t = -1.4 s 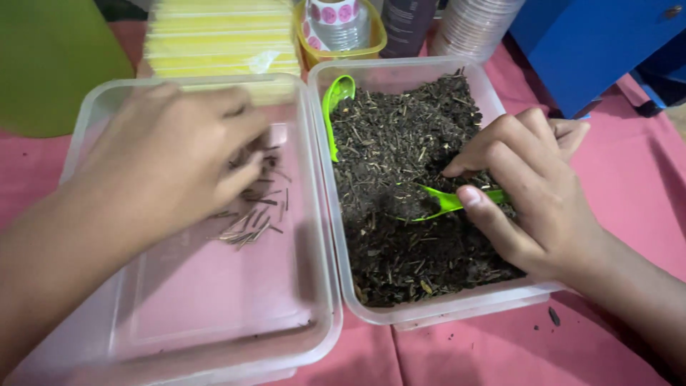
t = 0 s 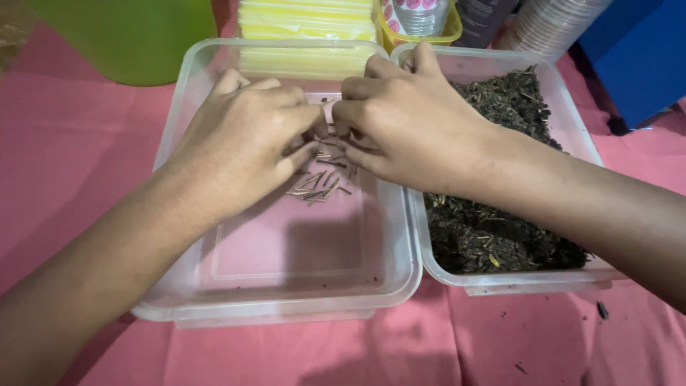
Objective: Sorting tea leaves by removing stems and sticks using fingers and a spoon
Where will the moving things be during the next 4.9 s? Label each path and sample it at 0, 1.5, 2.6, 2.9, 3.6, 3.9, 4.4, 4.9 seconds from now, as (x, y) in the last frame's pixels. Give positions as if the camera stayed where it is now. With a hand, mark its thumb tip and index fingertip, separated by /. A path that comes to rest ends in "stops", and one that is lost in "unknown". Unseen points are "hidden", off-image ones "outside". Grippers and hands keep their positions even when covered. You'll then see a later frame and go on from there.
green plastic spoon: hidden (548, 122) (545, 142) (540, 176) (527, 108) (521, 144) (586, 90) (556, 136)
left hand: (317, 149)/(304, 138) (457, 106)/(468, 98) (454, 102)/(467, 96) (457, 108)/(466, 103) (452, 120)/(465, 109) stops
right hand: (342, 149)/(357, 130) (574, 126)/(618, 144) (579, 151)/(574, 129) (566, 182)/(557, 161) (569, 145)/(547, 100) (588, 148)/(534, 133) (630, 110)/(604, 88) (582, 142)/(550, 127)

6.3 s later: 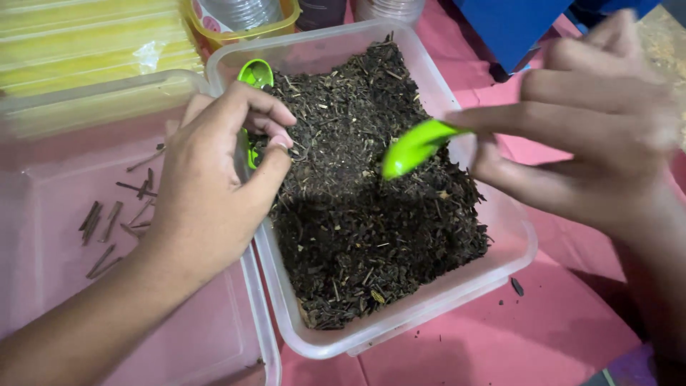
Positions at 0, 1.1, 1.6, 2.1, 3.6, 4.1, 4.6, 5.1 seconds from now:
green plastic spoon: (429, 137) (388, 243) (370, 173) (393, 115) (384, 218) (397, 165) (339, 222) (360, 231)
left hand: (288, 145)/(288, 128) (269, 139)/(277, 114) (269, 142)/(274, 118) (267, 144)/(275, 119) (288, 146)/(281, 130) (282, 127)/(286, 129) (282, 130)/(289, 134) (296, 128)/(300, 143)
right hand: (466, 115)/(444, 110) (426, 222)/(411, 215) (415, 180)/(391, 156) (439, 129)/(420, 107) (420, 223)/(401, 196) (438, 164)/(411, 151) (407, 200)/(358, 201) (388, 234)/(360, 213)

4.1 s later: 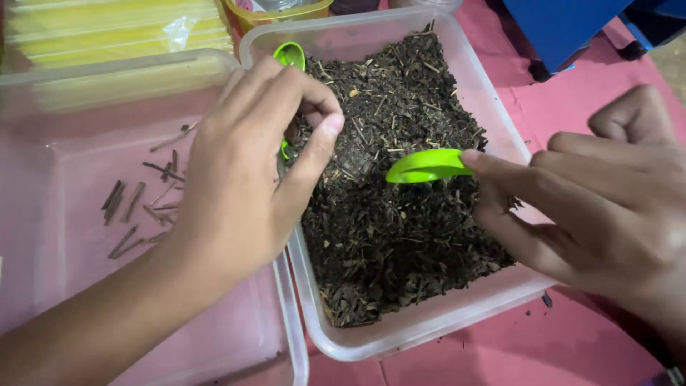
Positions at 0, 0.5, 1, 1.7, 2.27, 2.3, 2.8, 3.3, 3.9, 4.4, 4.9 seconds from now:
green plastic spoon: (442, 164) (378, 221) (396, 232) (434, 231) (423, 158) (428, 151) (415, 214) (425, 168) (449, 142) (491, 118) (455, 137)
thin light brown tea stem: hidden hidden hidden hidden hidden hidden hidden hidden hidden (394, 229) (407, 165)
left hand: (330, 116)/(330, 119) (328, 120)/(331, 124) (342, 119)/(344, 134) (357, 161)/(358, 160) (392, 194)/(373, 192) (394, 200)/(371, 196) (368, 221)/(343, 218) (362, 278)/(349, 260) (351, 272)/(347, 263) (380, 244)/(369, 236) (392, 175)/(374, 189)
right hand: (486, 166)/(460, 150) (455, 204)/(399, 201) (427, 237)/(397, 212) (438, 222)/(428, 221) (478, 151)/(452, 149) (487, 142)/(458, 145) (448, 207)/(447, 197) (487, 154)/(454, 154) (492, 126)/(491, 141) (543, 101)/(536, 100) (478, 123)/(470, 127)

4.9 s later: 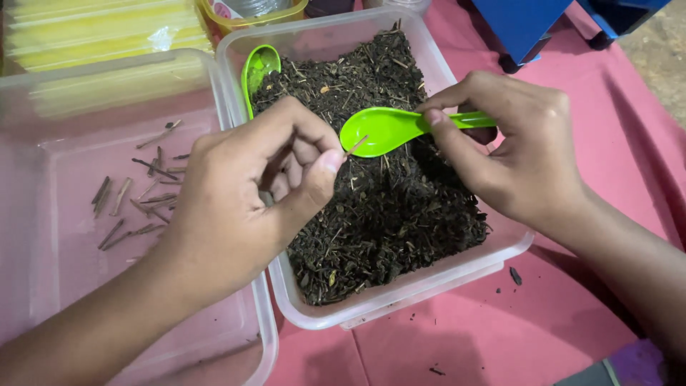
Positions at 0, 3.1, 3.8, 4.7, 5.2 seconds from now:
green plastic spoon: (413, 125) (491, 98) stops
thin light brown tea stem: (355, 147) (304, 106) (315, 104) (360, 165) (356, 159)
left hand: (339, 155)/(328, 171) (292, 128)/(290, 141) (305, 121)/(297, 136) (347, 174)/(338, 171) (345, 171)/(342, 167)
right hand: (432, 111)/(426, 115) outside unknown

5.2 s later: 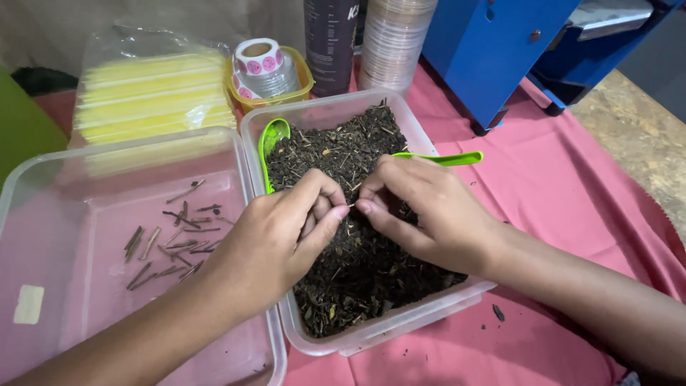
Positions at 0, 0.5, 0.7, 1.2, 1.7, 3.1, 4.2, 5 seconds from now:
left hand: (343, 214)/(340, 211) (340, 209)/(340, 212) (342, 210)/(337, 216) (341, 213)/(340, 212) (339, 212)/(342, 210) (344, 217)/(342, 219) (348, 223)/(341, 225) (342, 213)/(334, 225)
right hand: (364, 206)/(369, 202) (366, 198)/(375, 203) (368, 196)/(379, 204) (367, 197)/(368, 190) (367, 197)/(367, 191) (369, 207)/(367, 197) (370, 198)/(371, 190) (370, 192)/(365, 177)

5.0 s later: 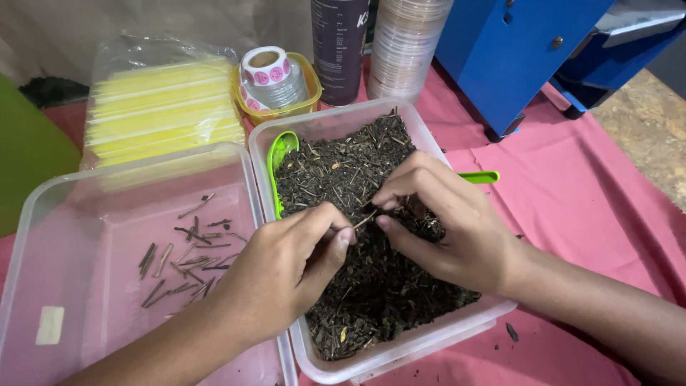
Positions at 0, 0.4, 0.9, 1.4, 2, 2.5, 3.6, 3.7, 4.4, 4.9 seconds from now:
thin light brown tea stem: (364, 220) (358, 209) (356, 212) (351, 219) stops
right hand: (380, 215)/(376, 200) (379, 220)/(368, 213) (378, 236)/(353, 211) (378, 240)/(353, 213) (388, 229)/(358, 214) stops

